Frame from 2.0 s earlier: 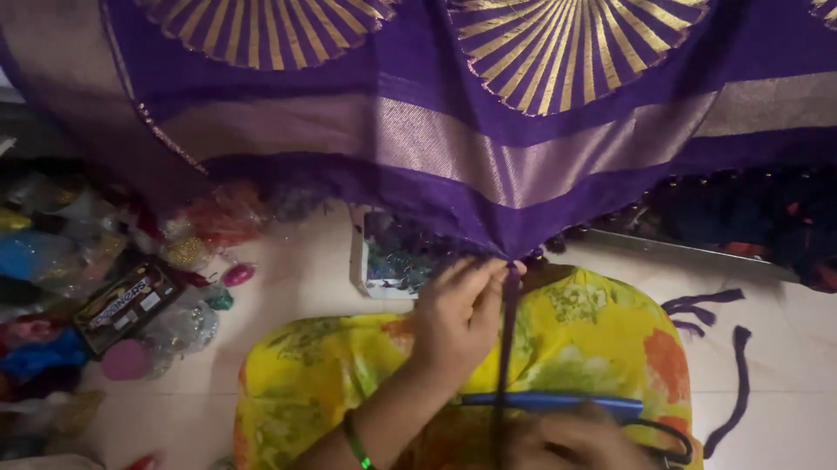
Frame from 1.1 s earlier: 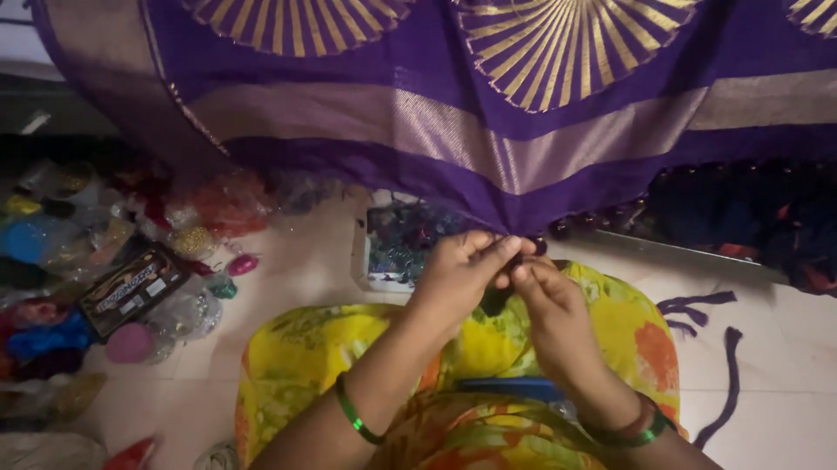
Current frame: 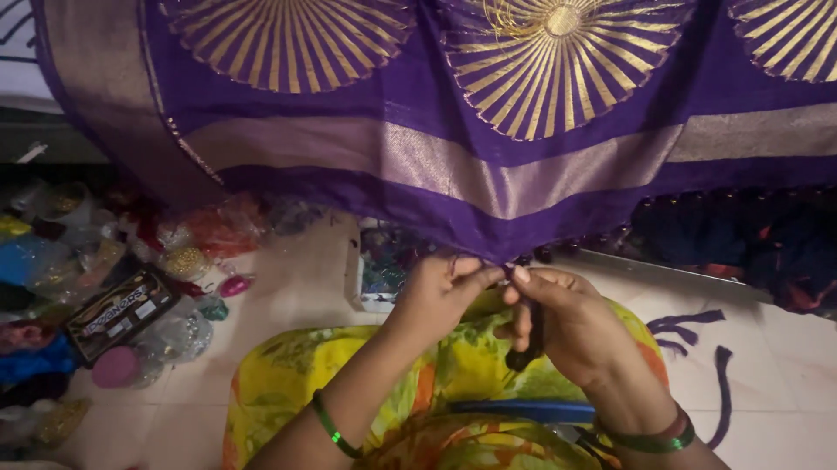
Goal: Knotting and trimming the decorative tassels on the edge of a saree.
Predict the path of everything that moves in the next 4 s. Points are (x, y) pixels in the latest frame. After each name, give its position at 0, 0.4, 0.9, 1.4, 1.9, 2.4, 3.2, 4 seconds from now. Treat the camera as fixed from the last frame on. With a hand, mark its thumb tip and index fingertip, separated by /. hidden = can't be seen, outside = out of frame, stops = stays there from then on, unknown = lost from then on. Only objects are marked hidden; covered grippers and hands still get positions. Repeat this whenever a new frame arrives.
purple saree with gold motifs: (432, 115) (430, 118) (443, 120) (435, 111) (444, 108) (431, 113) (444, 117) (417, 148)
dark purple tassel thread bundle: (526, 329) (495, 312) (507, 318) (505, 326) (513, 301) (537, 313) (522, 321) (480, 296)
left hand: (492, 273)/(498, 275) (487, 279)/(498, 273) (500, 285)/(516, 286) (516, 287)/(528, 292) (508, 302)/(507, 291) (511, 287)/(512, 286) (514, 294)/(524, 299) (476, 260)/(486, 257)
right hand: (530, 269)/(515, 293) (488, 331)/(484, 354) (520, 293)/(515, 288) (520, 305)/(507, 308) (520, 284)/(508, 290) (577, 279)/(580, 268) (545, 375)/(546, 371) (498, 339)/(474, 281)

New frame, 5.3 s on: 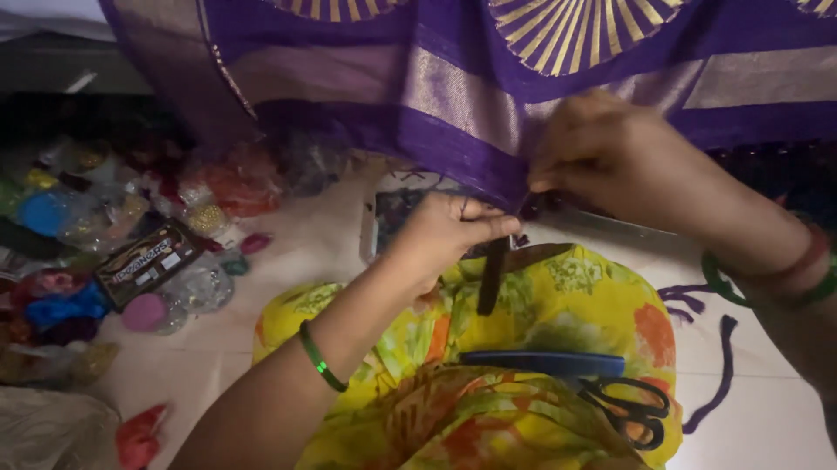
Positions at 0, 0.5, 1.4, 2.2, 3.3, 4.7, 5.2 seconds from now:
purple saree with gold motifs: (464, 81) (458, 53) (463, 55) (469, 57) (458, 52) stops
dark purple tassel thread bundle: (492, 277) (481, 238) (496, 243) (496, 257) (508, 251) (521, 261) (517, 251)
left hand: (513, 227)/(513, 225) (484, 210)/(480, 204) (500, 226)/(493, 214) (504, 230)/(501, 219) (498, 204)/(492, 210) (513, 226)/(510, 224) (515, 227)/(513, 228)
right hand: (538, 189)/(538, 178) (479, 176)/(477, 170) (518, 234)/(499, 200) (553, 246)/(527, 231) (534, 210)/(526, 215) (535, 228)/(529, 203) (548, 235)/(540, 218)

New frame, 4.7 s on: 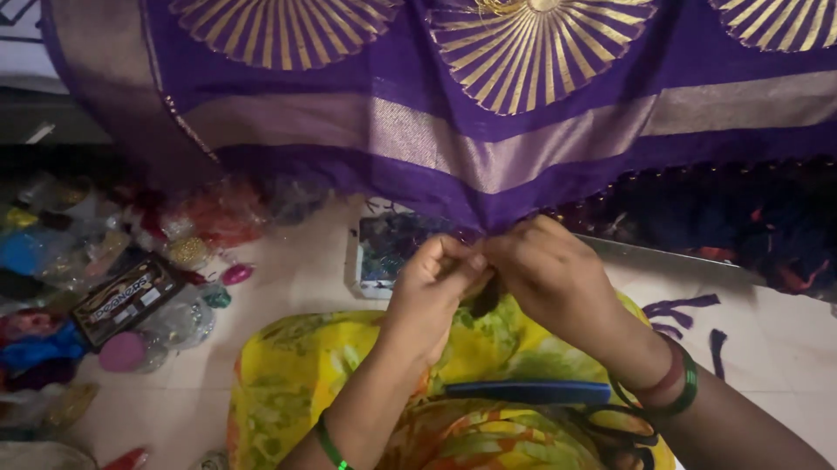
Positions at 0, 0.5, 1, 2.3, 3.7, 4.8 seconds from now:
dark purple tassel thread bundle: (484, 295) (482, 284) (477, 273) (479, 291) (466, 289) (484, 288)
left hand: (478, 259)/(475, 257) (479, 260)/(478, 261) (477, 268)/(475, 267) (465, 265)/(484, 228) (471, 252)/(469, 249) (459, 243)/(457, 244)
right hand: (495, 263)/(486, 241) (509, 270)/(499, 254) (506, 249)/(502, 244) (497, 268)/(494, 265) (488, 253)/(486, 219) (517, 250)/(530, 251)

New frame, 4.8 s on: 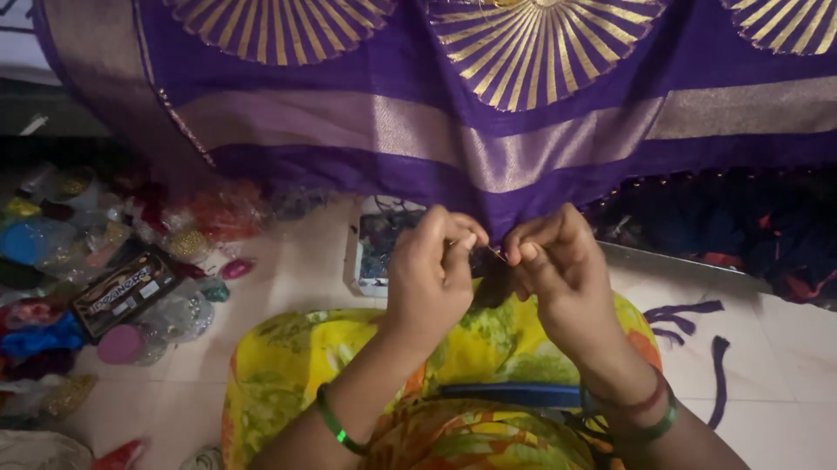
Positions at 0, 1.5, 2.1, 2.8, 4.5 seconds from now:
purple saree with gold motifs: (418, 94) (411, 103) (411, 103) (418, 96) (451, 108)
dark purple tassel thread bundle: (490, 285) (448, 283) (455, 285) (469, 281) hidden
black-handled scissors: hidden hidden (576, 351) (611, 299) hidden
left hand: (466, 239)/(464, 239) (459, 245)/(453, 245) (448, 252)/(446, 257) (477, 244)/(487, 250) (432, 305)/(408, 240)

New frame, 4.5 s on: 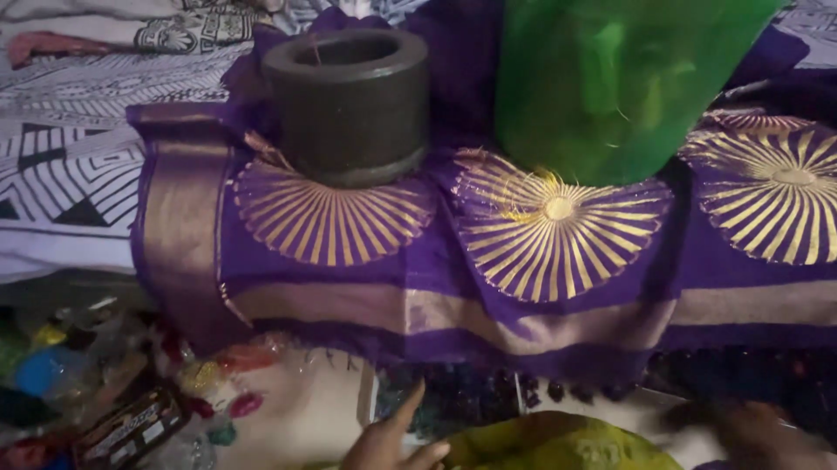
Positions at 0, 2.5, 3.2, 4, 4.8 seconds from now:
dark grey stone mortar: (348, 107) (197, 135) (183, 208) stops
left hand: (437, 440)/(411, 368) (136, 122)/(119, 108) outside outside/(503, 459) (497, 367)/(497, 355)

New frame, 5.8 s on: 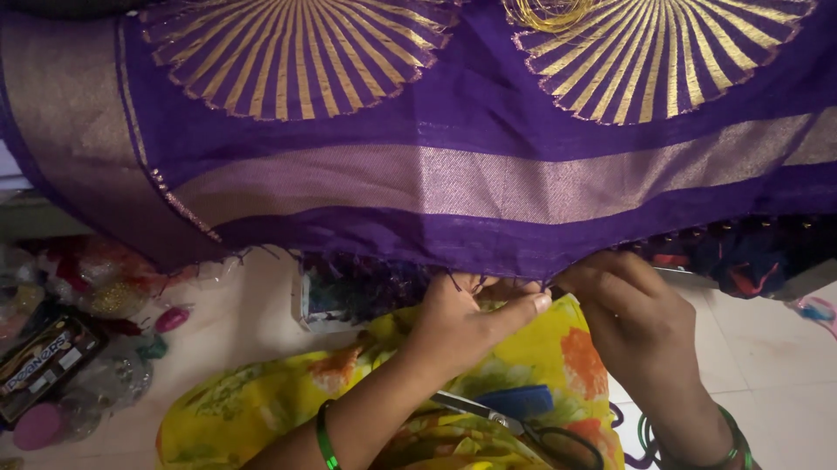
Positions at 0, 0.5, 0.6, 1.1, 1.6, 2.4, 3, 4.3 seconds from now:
dark purple tassel thread bundle: (560, 290) (555, 293) (555, 291) (553, 289) (554, 291) (545, 293) (635, 289) (514, 303)
left hand: (542, 302)/(532, 284) (545, 306)/(536, 290) (545, 308)/(536, 290) (543, 306)/(532, 290) (545, 307)/(534, 291) (542, 304)/(538, 293) (529, 298)/(518, 290) (522, 298)/(540, 291)
right hand: (582, 290)/(567, 275) (573, 293)/(567, 282) (570, 291)/(568, 281) (578, 292)/(567, 279) (577, 290)/(570, 279) (571, 318)/(576, 302) outside/(786, 298) (551, 373)/(529, 366)

